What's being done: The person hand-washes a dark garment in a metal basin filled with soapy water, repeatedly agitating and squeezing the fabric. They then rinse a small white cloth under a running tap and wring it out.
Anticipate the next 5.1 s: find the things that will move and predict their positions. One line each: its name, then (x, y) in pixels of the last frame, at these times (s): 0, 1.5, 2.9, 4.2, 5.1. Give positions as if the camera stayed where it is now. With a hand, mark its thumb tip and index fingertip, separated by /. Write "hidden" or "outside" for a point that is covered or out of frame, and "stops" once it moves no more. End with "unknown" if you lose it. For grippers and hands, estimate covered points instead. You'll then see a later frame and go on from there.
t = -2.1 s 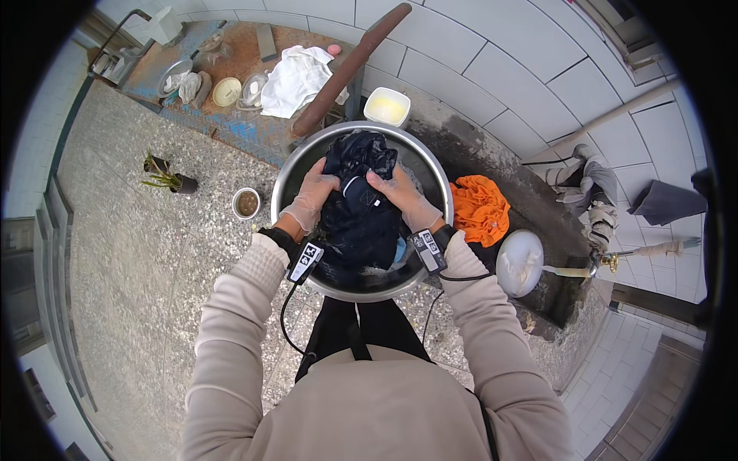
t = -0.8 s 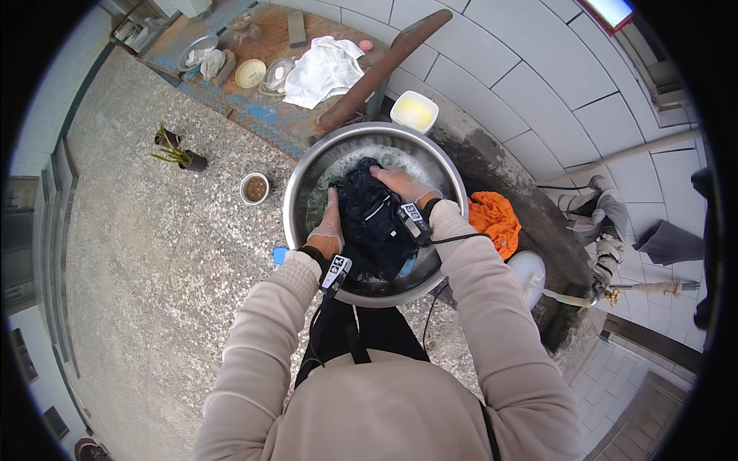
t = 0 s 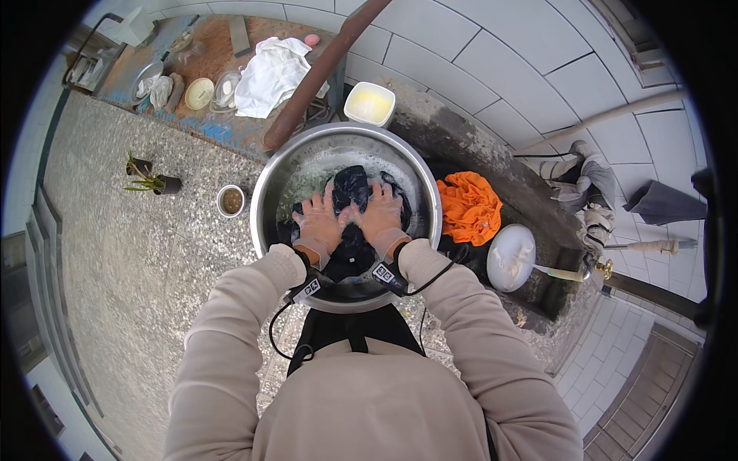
dark navy garment: (349, 221) (347, 221) (345, 227) (341, 226) (345, 237)
left hand: (346, 214)/(327, 185) (308, 189)/(279, 187) (342, 190)/(323, 176) (328, 166)/(324, 163) (334, 210)/(325, 185)
right hand: (352, 208)/(373, 198) (356, 177)/(377, 164) (347, 184)/(351, 177) (343, 176)/(353, 174) (343, 205)/(348, 185)

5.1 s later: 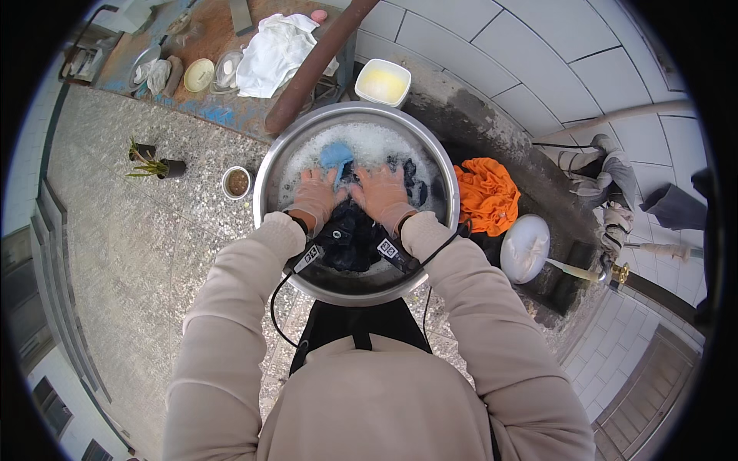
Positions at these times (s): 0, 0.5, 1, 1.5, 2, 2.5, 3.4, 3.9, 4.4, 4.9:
dark navy garment: (355, 224) (355, 210) (347, 213) (349, 209) (350, 210) (355, 213) (360, 214) (359, 215) (358, 208) (362, 217)
left hand: (343, 194)/(334, 168) (347, 159)/(341, 162) (332, 195)/(293, 182) (321, 158)/(318, 170) (337, 200)/(315, 180) (327, 157)/(295, 162) (342, 166)/(357, 169) (349, 167)/(358, 171) (299, 157)/(318, 149) (337, 171)/(350, 168)
right hand: (353, 190)/(358, 168) (374, 162)/(380, 156) (347, 194)/(365, 164) (342, 197)/(355, 172) (349, 202)/(362, 170) (333, 137)/(354, 139) (360, 148)/(357, 159) (376, 137)/(362, 149) (386, 152)/(382, 149) (338, 156)/(343, 165)

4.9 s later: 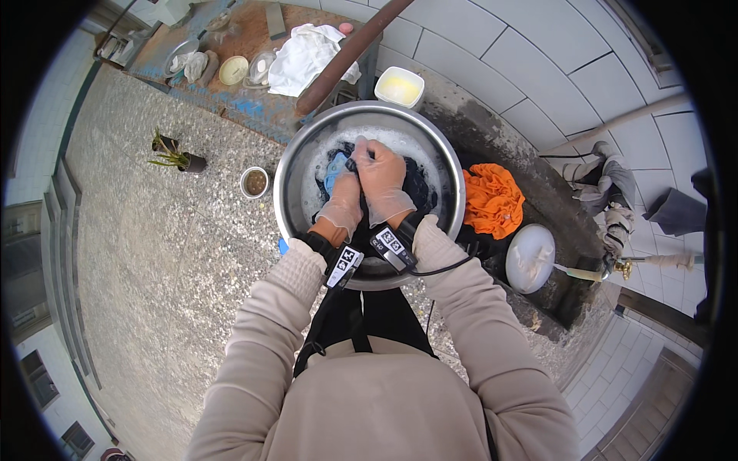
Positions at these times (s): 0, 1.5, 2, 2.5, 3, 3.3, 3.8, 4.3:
left hand: (354, 163)/(365, 162) (337, 161)/(362, 166) (344, 164)/(361, 166) (331, 163)/(347, 169) (325, 149)/(342, 156) (351, 160)/(364, 163) (361, 164)/(373, 165) (322, 149)/(345, 158)
right hand: (356, 144)/(360, 154) (373, 168)/(372, 158) (359, 144)/(361, 160) (396, 147)/(376, 158) (387, 173)/(378, 172) (388, 151)/(394, 152) (338, 161)/(345, 168) (397, 161)/(383, 166)

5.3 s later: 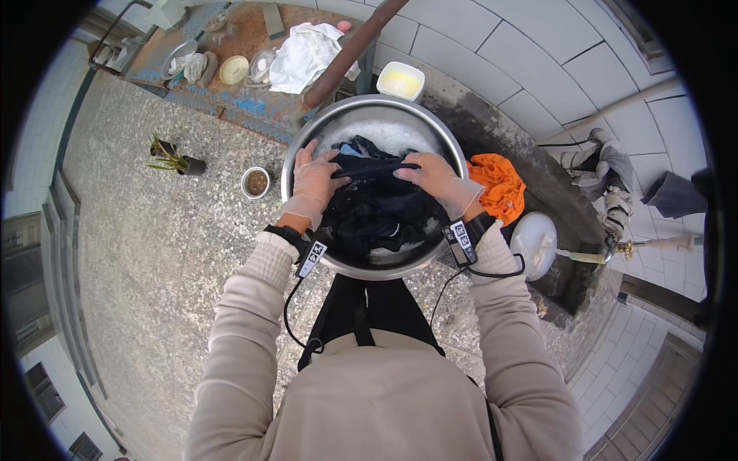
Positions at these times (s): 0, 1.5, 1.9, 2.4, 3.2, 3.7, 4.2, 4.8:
dark navy garment: (374, 201) (379, 184) (371, 207) (367, 198) (368, 207) (364, 201) (370, 208) (365, 203)
left hand: (342, 186)/(339, 162) (353, 131)/(351, 120) (348, 169)/(356, 150) (343, 125)/(357, 134) (360, 154)/(346, 133) (348, 132)/(358, 137) (363, 135)/(370, 141) (349, 136)/(355, 138)
right hand: (397, 173)/(407, 168) (429, 142)/(411, 143) (381, 164)/(391, 154) (368, 137)/(372, 131) (366, 155)/(371, 147) (364, 121)/(369, 122) (362, 132)/(369, 141) (367, 125)/(375, 126)

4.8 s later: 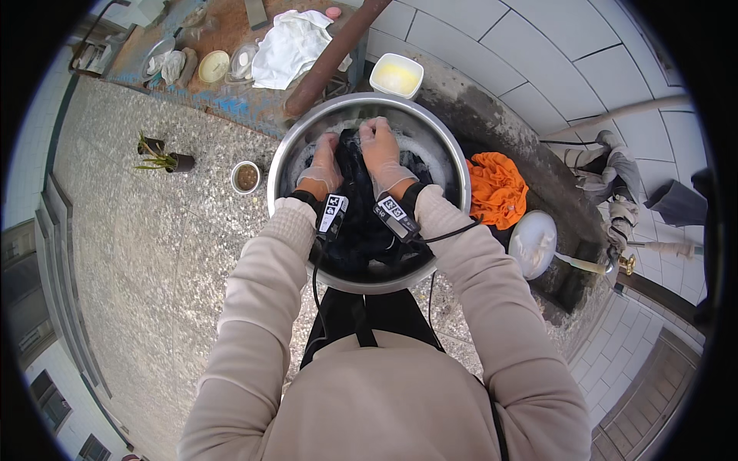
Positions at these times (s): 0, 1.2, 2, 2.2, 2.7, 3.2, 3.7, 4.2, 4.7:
dark navy garment: (359, 207) (368, 217) (379, 203) (376, 198) (371, 206) (372, 206) (371, 199) (370, 185) (363, 203)
left hand: (340, 134)/(347, 136) (346, 187)/(338, 177) (353, 202)/(358, 188) (348, 196)/(346, 180) (347, 163)/(355, 144) (338, 184)/(324, 166) (335, 187)/(326, 159) (328, 118)/(333, 114) (355, 146)/(373, 144)
right hand: (360, 124)/(368, 124) (353, 224)/(363, 218) (380, 145)/(367, 142) (380, 177)/(380, 175) (413, 214)/(413, 198) (399, 192)/(392, 174) (383, 185)/(385, 170) (408, 117)/(410, 120) (371, 136)/(375, 145)

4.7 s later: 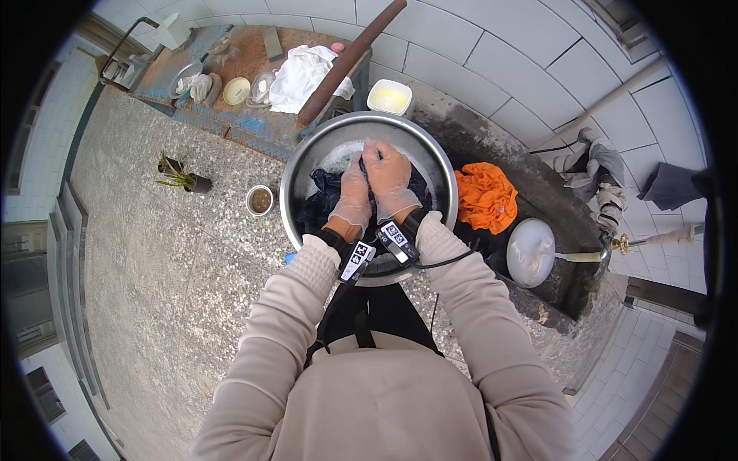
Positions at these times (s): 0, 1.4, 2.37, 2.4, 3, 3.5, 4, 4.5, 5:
dark navy garment: (362, 204) (365, 208) (365, 186) (364, 186) (366, 187) (371, 190) (369, 191) (371, 198) (365, 205)
left hand: (355, 156)/(371, 157) (351, 185)/(354, 175) (327, 174)/(342, 154) (328, 175)/(340, 155) (346, 160)/(361, 160) (362, 214)/(358, 166) (367, 216)/(354, 172) (344, 151)/(351, 166) (362, 187)/(349, 165)
right hand: (365, 142)/(371, 151) (382, 175)/(373, 155) (392, 158)/(393, 156) (385, 165)/(390, 160) (358, 148)/(364, 159) (381, 207)/(388, 183) (379, 204)/(384, 180) (383, 148)/(395, 155) (366, 181)/(371, 174)

